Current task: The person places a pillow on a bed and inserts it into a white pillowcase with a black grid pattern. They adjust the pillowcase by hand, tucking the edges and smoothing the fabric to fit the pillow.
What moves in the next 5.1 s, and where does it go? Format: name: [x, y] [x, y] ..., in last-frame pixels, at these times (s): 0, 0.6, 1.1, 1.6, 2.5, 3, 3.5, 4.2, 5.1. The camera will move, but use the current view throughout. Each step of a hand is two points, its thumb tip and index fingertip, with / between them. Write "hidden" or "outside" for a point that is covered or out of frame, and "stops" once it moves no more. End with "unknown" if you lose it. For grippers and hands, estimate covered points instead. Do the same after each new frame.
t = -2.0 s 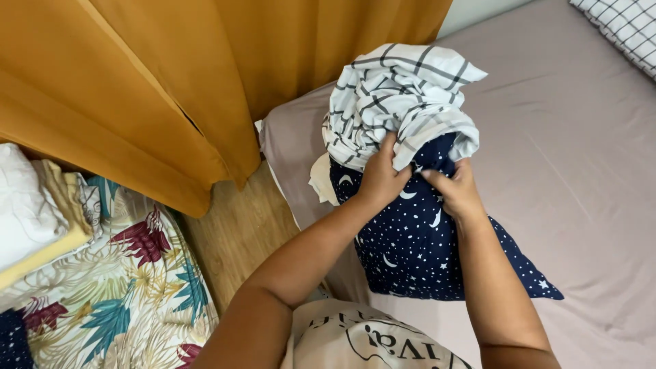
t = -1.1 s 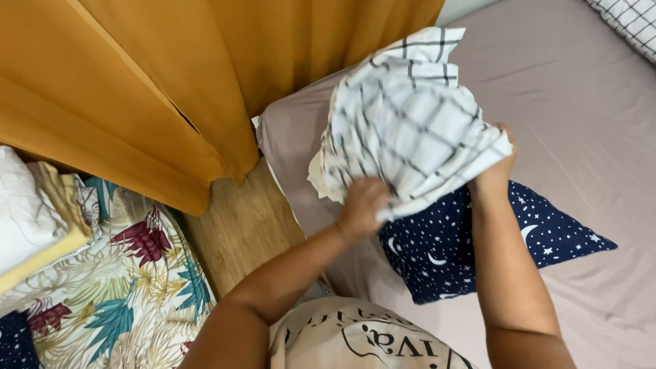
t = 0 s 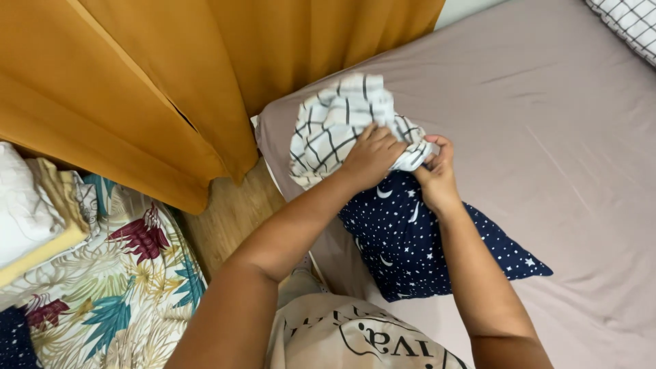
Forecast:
navy pillow with moons and stars: [410, 228] [408, 236] [392, 201] [397, 204] [404, 216] [416, 232] [399, 214] [397, 211] [393, 237]
white pillowcase with black grid: [346, 125] [353, 144] [396, 76] [409, 81] [378, 78] [399, 118] [379, 79] [373, 97] [376, 116]
left hand: [393, 159]/[406, 145] [388, 177]/[397, 173] [345, 145]/[343, 119] [355, 154]/[357, 144] [403, 120]/[404, 92] [401, 210]/[418, 188] [401, 126]/[396, 108] [377, 158]/[385, 138] [406, 193]/[423, 151]
right hand: [409, 164]/[428, 137] [389, 199]/[392, 186] [418, 159]/[418, 151] [449, 152]/[446, 143] [404, 151]/[415, 161] [445, 141]/[439, 137] [414, 146]/[415, 137] [429, 145]/[424, 128] [402, 150]/[412, 129]

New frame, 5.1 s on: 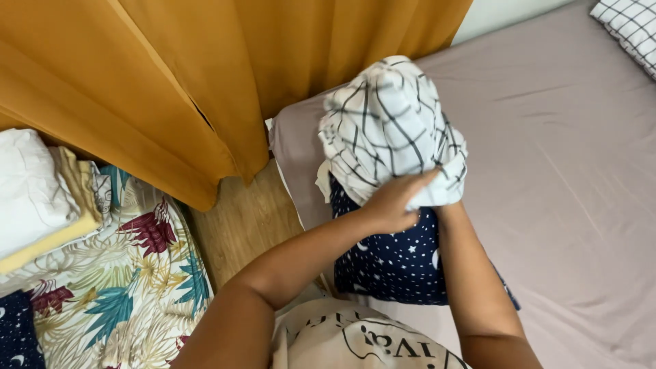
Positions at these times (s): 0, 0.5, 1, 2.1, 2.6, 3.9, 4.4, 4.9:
navy pillow with moons and stars: [402, 251] [419, 227] [373, 231] [385, 218] [413, 213] [365, 268] [378, 270] [375, 280]
white pillowcase with black grid: [392, 131] [412, 106] [430, 136] [456, 156] [472, 111] [392, 178] [406, 180] [415, 188]
left hand: [418, 208]/[438, 168] [308, 127]/[325, 129] [346, 147]/[346, 145] [373, 216]/[369, 167] [408, 186]/[415, 152] [372, 203]/[371, 195] [371, 206]/[378, 201] [369, 224]/[373, 224]
right hand: [415, 166]/[425, 146] [479, 151]/[471, 137] [469, 175]/[470, 171] [420, 179]/[425, 168] [475, 161]/[480, 138] [378, 236]/[373, 226] [413, 191]/[410, 192] [495, 163]/[505, 165]

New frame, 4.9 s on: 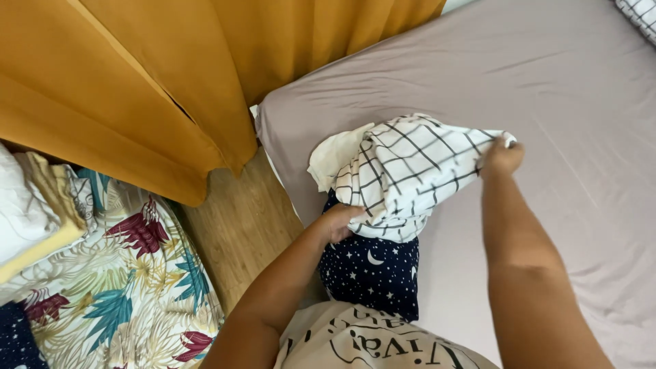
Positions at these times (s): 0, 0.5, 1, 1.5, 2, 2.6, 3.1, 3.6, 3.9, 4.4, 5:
navy pillow with moons and stars: [373, 264] [375, 274] [368, 269] [399, 252] [428, 182] [418, 236] [418, 244] [388, 259] [385, 271] [443, 222] [452, 182]
white pillowcase with black grid: [410, 169] [405, 169] [398, 175] [416, 170] [483, 65] [443, 142] [422, 159] [363, 172] [366, 178] [377, 153] [393, 119]
left hand: [365, 208]/[368, 209] [365, 206]/[370, 203] [324, 190]/[325, 186] [359, 204]/[353, 181] [361, 114]/[332, 64] [355, 164]/[361, 153] [352, 176]/[352, 155] [377, 207]/[384, 204] [373, 216]/[377, 204] [387, 183]/[397, 166] [412, 152]/[417, 123]
right hand: [491, 140]/[501, 141] [368, 246]/[376, 206] [382, 242]/[378, 224] [426, 207]/[431, 197] [546, 164]/[568, 138] [510, 199]/[512, 172] [490, 221]/[496, 208] [427, 243]/[436, 211] [435, 323]/[420, 240] [495, 188]/[515, 174] [510, 140]/[540, 130]

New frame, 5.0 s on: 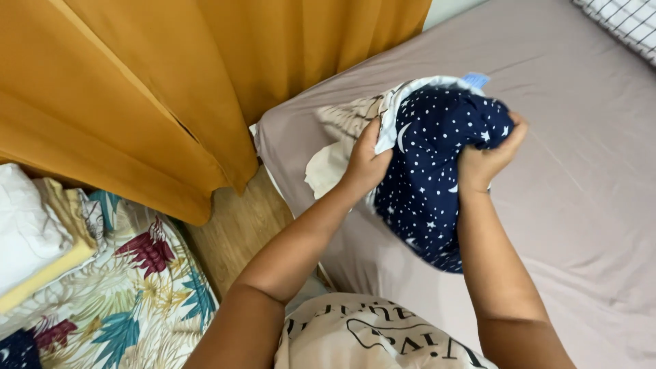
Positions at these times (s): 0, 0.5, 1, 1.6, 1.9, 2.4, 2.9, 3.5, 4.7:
navy pillow with moons and stars: [430, 169] [413, 215] [410, 209] [420, 176] [431, 161] [409, 137] [363, 128] [373, 110] [340, 129]
white pillowcase with black grid: [371, 115] [368, 133] [339, 149] [395, 111] [423, 88] [370, 78] [317, 125] [342, 152] [312, 159]
left hand: [391, 144]/[394, 116] [430, 146]/[440, 125] [392, 178]/[412, 144] [359, 191]/[353, 172] [373, 198]/[371, 183] [365, 161]/[357, 147] [322, 144]/[323, 138] [345, 144]/[343, 117] [273, 132]/[269, 102]
right hand: [480, 126]/[505, 113] [450, 151]/[465, 128] [411, 151]/[453, 112] [487, 95]/[493, 90] [535, 77]/[543, 69] [469, 83]/[509, 73] [355, 189]/[377, 136] [381, 156]/[388, 114] [372, 202]/[365, 198]

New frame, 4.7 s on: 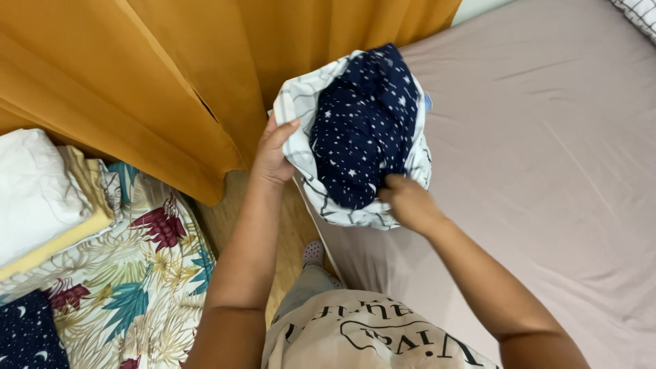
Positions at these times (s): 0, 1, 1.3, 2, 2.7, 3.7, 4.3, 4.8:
navy pillow with moons and stars: [364, 125] [343, 154] [343, 170] [356, 219] hidden hidden hidden hidden
white pillowcase with black grid: [333, 154] [350, 202] [356, 206] [417, 162] [403, 172] [395, 189] [401, 189] [393, 178]
left hand: [297, 123]/[295, 93] [305, 154]/[313, 149] [312, 169]/[318, 178] [341, 146]/[345, 138] [338, 171]/[310, 168] [305, 154]/[296, 145] [366, 204]/[354, 162] [364, 180]/[361, 146]
right hand: [389, 202]/[382, 197] [383, 133]/[405, 119] [391, 129]/[396, 120] [344, 164]/[343, 157] [393, 186]/[412, 165] [388, 225]/[392, 206] [377, 223]/[377, 215] [417, 193]/[438, 171]

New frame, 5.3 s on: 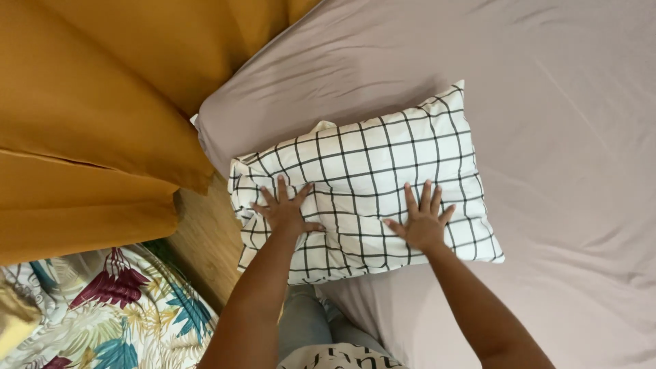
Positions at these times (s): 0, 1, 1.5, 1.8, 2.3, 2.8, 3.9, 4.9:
white pillowcase with black grid: [364, 193] [354, 194] [379, 179] [393, 185] [369, 179] [356, 171] [360, 164] [383, 179]
left hand: [324, 233]/[310, 186] [268, 234]/[256, 239] [254, 174]/[231, 150] [247, 172]/[206, 153] [325, 207]/[332, 169] [327, 211]/[325, 172] [259, 178]/[244, 186] [288, 198]/[274, 165]
right hand: [385, 222]/[407, 187] [469, 215]/[498, 221] [536, 192]/[541, 180] [600, 274]/[593, 276] [400, 216]/[419, 190] [386, 211]/[406, 204] [446, 199]/[450, 200] [489, 220]/[484, 222]

